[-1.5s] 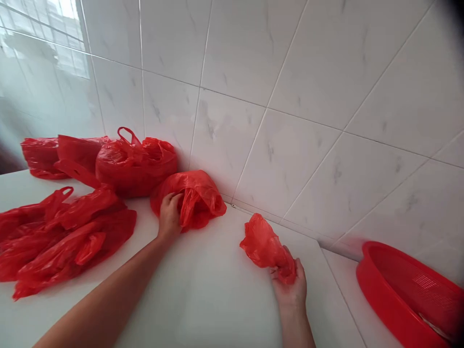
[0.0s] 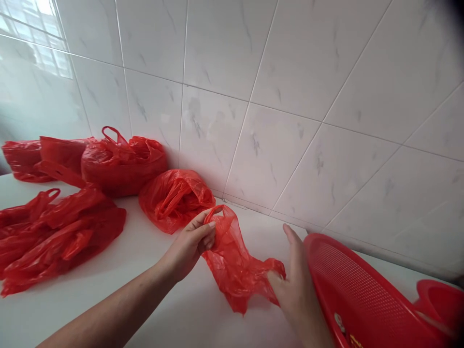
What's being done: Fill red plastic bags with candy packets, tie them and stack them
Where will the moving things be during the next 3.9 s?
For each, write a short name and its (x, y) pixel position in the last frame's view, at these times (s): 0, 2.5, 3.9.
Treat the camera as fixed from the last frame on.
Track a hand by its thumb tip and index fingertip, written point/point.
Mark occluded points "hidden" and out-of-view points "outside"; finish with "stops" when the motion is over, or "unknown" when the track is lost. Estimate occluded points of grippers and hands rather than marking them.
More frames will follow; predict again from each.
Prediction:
small red plastic bag: (236, 266) (218, 285) (231, 280)
left hand: (215, 223)/(222, 213) (194, 286)/(208, 280) (217, 248)/(229, 236)
right hand: (276, 270)/(282, 230) (250, 268)/(249, 258) (247, 329)/(243, 303)

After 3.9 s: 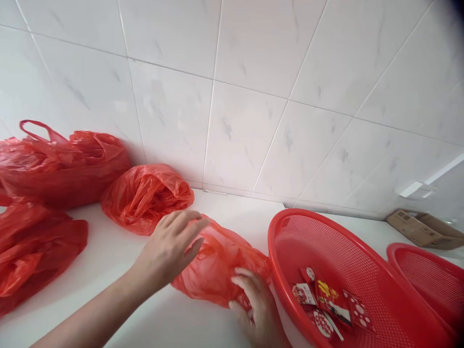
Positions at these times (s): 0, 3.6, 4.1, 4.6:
small red plastic bag: (218, 265) hidden hidden (217, 295)
bunch of small red and white candy packets: (306, 292) (306, 292) (304, 277) (302, 259)

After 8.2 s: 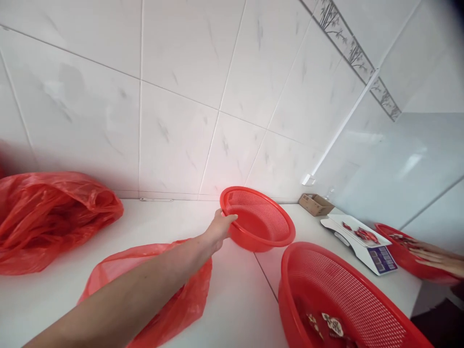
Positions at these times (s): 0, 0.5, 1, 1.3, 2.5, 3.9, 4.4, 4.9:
small red plastic bag: (156, 290) (156, 290) (156, 290) (156, 290) (133, 277) (138, 302) (160, 310) (157, 306)
red plastic basket: (257, 218) (298, 218) stops
left hand: (239, 213)/(229, 208) (255, 232)/(255, 213) outside/(98, 281) outside/(86, 300) (78, 205)/(79, 210) (119, 238)/(115, 233) (149, 281)/(164, 261) (146, 249)/(149, 258)

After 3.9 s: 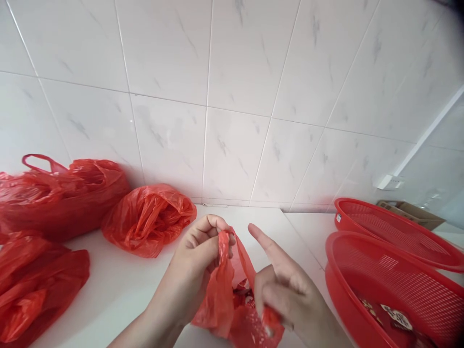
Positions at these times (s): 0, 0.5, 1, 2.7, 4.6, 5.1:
small red plastic bag: (236, 300) (255, 312) (248, 307) (236, 297) (56, 277) (16, 289)
left hand: (232, 241)/(228, 237) (257, 285)/(271, 268) (241, 252)/(245, 261) (231, 289)/(223, 259) (28, 304)/(33, 316) (21, 281)/outside
right hand: (256, 286)/(251, 232) (249, 244)/(250, 267) (266, 261)/(244, 253) unknown

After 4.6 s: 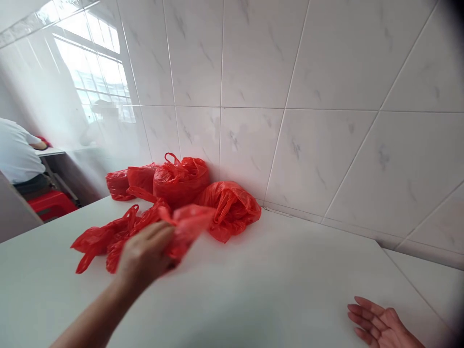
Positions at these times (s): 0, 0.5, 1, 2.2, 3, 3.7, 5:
small red plastic bag: (181, 230) (169, 229) stops
small red plastic bag: hidden hidden hidden (271, 252) (348, 294) (326, 283) (314, 289)
red bag stuffed with spare bags: (228, 209) (228, 209) (233, 210) (242, 223) (258, 221) stops
left hand: (170, 241)/(172, 249) (164, 225)/(155, 212) (229, 200)/(230, 203) (250, 233)/(256, 217) (317, 298)/(323, 262) (307, 269)/(301, 264) (299, 258)/(296, 262)

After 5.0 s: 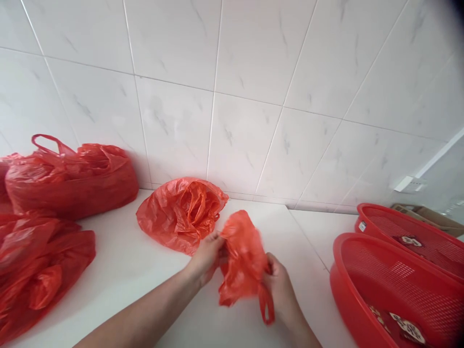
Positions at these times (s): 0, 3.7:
small red plastic bag: (242, 259) (252, 290)
handful of red candy packets: (405, 328) (379, 257)
left hand: (230, 237)/(229, 242) (220, 251)/(221, 236)
right hand: (256, 266)/(259, 266) (375, 260)/(366, 253)

